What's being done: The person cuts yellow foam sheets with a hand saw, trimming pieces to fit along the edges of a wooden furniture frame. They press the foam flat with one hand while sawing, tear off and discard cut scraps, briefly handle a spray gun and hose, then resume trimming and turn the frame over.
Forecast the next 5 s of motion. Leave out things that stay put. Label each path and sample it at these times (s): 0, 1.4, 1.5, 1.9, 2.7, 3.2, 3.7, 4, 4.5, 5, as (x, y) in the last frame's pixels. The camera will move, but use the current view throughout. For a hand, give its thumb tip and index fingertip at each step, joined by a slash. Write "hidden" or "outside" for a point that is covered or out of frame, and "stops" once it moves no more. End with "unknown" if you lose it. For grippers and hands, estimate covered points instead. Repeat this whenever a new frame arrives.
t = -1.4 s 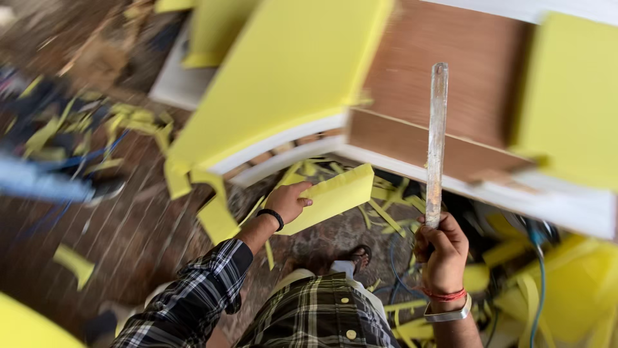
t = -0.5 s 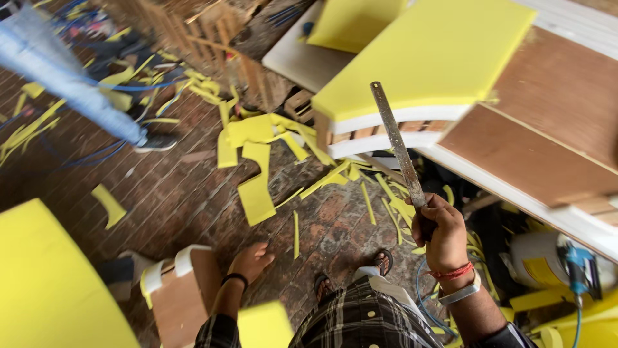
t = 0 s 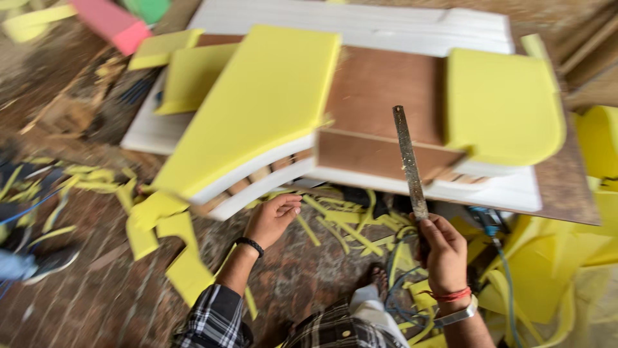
hand saw blade: (409, 169) (449, 119) (442, 99) (445, 134) (436, 170) (500, 213) (544, 101) (458, 37) (481, 70) (494, 152)
foam-padded wooden furniture frame: (381, 111) (381, 111) (381, 111) (381, 111) (381, 111) (381, 111) (381, 111) (369, 108) (389, 113) (428, 100)
thin yellow foam strip: hidden (441, 106) (441, 106) (441, 106) (407, 108) (408, 165) (348, 265) stops
left hand: (297, 210)/(299, 198) (400, 122)/(391, 103) (400, 120)/(393, 102) (400, 116)/(394, 99) (414, 118)/(408, 101) (400, 177)/(410, 172) (366, 187)/(357, 177) (371, 161)/(348, 169) (384, 173)/(368, 171) (355, 146)/(346, 139)
right hand: (430, 215)/(417, 213) (451, 136)/(455, 124) (448, 133)/(450, 124) (450, 163)/(454, 151) (449, 231)/(455, 209) (498, 280)/(494, 272) (514, 166)/(512, 155) (467, 84)/(470, 79) (489, 109)/(493, 111) (513, 205)/(505, 213)

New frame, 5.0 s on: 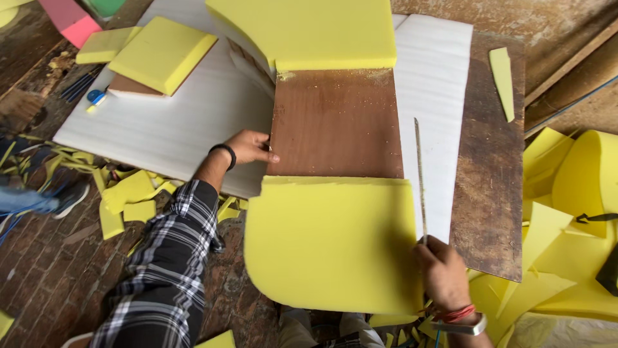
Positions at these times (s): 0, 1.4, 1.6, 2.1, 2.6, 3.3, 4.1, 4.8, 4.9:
hand saw blade: (421, 182) (363, 187) (361, 240) (357, 245) (360, 233) (388, 302) (441, 275) (417, 260) (448, 241)
foam-padded wooden furniture frame: (335, 124) (309, 127) (309, 127) (309, 127) (309, 127) (326, 116) (349, 114) stops
left hand: (277, 161)/(277, 151) (350, 206)/(344, 170) (346, 203)/(340, 167) (334, 230)/(324, 195) (344, 226)/(337, 190) (359, 228)/(360, 190) (411, 249)/(436, 214) (395, 231)/(423, 202) (393, 229)/(420, 200)
right hand: (427, 243)/(423, 250) (372, 255)/(371, 233) (368, 285)/(369, 259) (369, 306)/(370, 276) (372, 311)/(374, 282) outside/(397, 336) (401, 323)/(395, 310) (369, 287)/(368, 276) (383, 279)/(381, 268)

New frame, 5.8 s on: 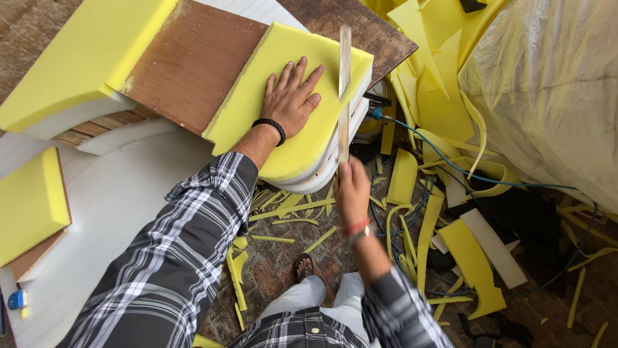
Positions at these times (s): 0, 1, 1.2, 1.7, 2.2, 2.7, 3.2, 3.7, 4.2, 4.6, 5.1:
hand saw blade: (344, 97) (352, 174) (376, 135) (367, 142) (365, 125) (373, 100) (361, 106) (332, 128) (344, 91) (360, 117) (375, 121)
foam-padded wooden furniture frame: (193, 66) (193, 66) (198, 58) (217, 53) (213, 51) (213, 51) (213, 51) (213, 51) (213, 51) (213, 51) (229, 57)
left hand: (319, 97)/(320, 67) (294, 168)/(311, 126) (322, 150)/(337, 107) (344, 101)/(355, 67) (310, 79)/(320, 51) (324, 72)/(338, 50) (332, 73)/(347, 51) (334, 72)/(349, 53) (333, 70)/(347, 53) (321, 65)/(334, 45) (323, 74)/(332, 51)
right hand: (343, 176)/(336, 173) (340, 224)/(336, 217) (355, 203)/(351, 196) (351, 182)/(348, 178) (332, 173)/(330, 170) (321, 159)/(323, 158) (311, 157)/(309, 157) (299, 162)/(301, 161) (301, 153)/(300, 153) (325, 174)/(323, 172) (347, 185)/(344, 182)

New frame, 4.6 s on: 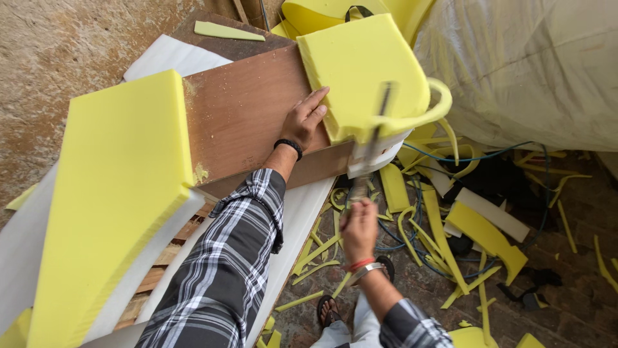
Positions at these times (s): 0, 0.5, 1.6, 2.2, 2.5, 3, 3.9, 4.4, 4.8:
hand saw blade: (374, 140) (393, 139) (288, 114) (270, 182) (248, 184) (245, 194) (254, 256) (252, 271) (253, 290)
foam-padded wooden furniture frame: (246, 118) (251, 123) (282, 114) (282, 120) stops
left hand: (323, 107)/(326, 87) (327, 115)/(324, 93) (167, 288)/(130, 309) (235, 219)/(205, 201) (222, 222)/(196, 203) (222, 224)/(196, 204) (208, 215)/(193, 198) (218, 295)/(194, 268) (217, 277)/(196, 252)
right hand: (362, 204)/(357, 204) (391, 205)/(386, 203) (304, 156)/(307, 156) (309, 208)/(306, 216) (293, 231)/(290, 239) (286, 242)/(285, 253) (284, 300)/(282, 306) (279, 316)/(279, 325) (281, 337)/(278, 344)

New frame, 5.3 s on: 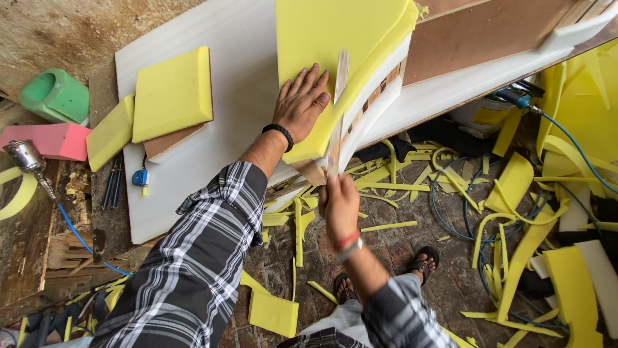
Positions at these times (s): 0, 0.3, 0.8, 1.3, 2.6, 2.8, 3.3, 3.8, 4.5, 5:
hand saw blade: (338, 116) (323, 168) (348, 160) (410, 180) (417, 166) (426, 148) (438, 136) (384, 169) (390, 158) (430, 144)
long yellow foam strip: (372, 63) (372, 63) (372, 63) (519, 215) (518, 344) stops
left hand: (327, 95)/(325, 71) (325, 89)/(326, 68) (307, 79)/(321, 71) (315, 159)/(323, 121) (410, 122)/(419, 89) (410, 121)/(417, 87) (412, 122)/(419, 85) (413, 118)/(421, 86) (399, 95)/(416, 83) (399, 95)/(416, 83)
right hand: (333, 182)/(327, 191) (319, 214)/(314, 219) (353, 220)/(347, 222) (402, 233)/(398, 234) (366, 203)/(355, 204) (368, 199)/(354, 200) (367, 189)/(352, 193) (349, 199)/(334, 205) (349, 211)/(334, 218) (375, 203)/(362, 203)

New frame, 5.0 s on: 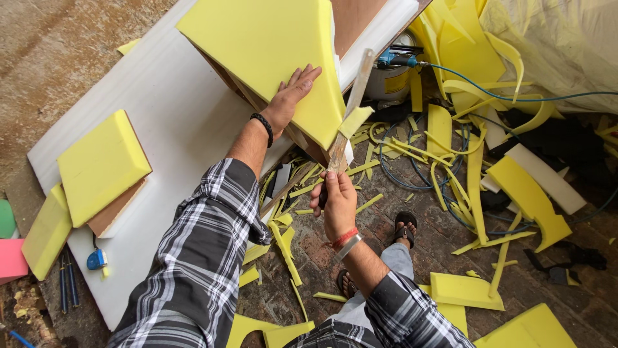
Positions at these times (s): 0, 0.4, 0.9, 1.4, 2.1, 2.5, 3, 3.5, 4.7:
hand saw blade: (351, 111) (353, 97) (323, 156) (406, 119) (277, 60) (302, 71) outside outside (456, 59)
foam-padded wooden furniture frame: (328, 21) (328, 21) (328, 21) outside outside outside outside outside outside
left hand: (309, 82)/(320, 69) (310, 81)/(319, 67) (308, 77)/(319, 65) (336, 150)/(335, 135) (260, 62)/(225, 80) (267, 74)/(257, 69) (335, 128)/(312, 136) (440, 98)/(393, 109) (397, 43)/(390, 10)
right hand: (331, 180)/(320, 185) (326, 175)/(315, 181) (311, 205)/(300, 215) (375, 176)/(363, 181) (308, 123)/(311, 120) (336, 135)/(336, 137) (434, 65)/(439, 69) outside/(496, 3) (438, 90)/(428, 97)

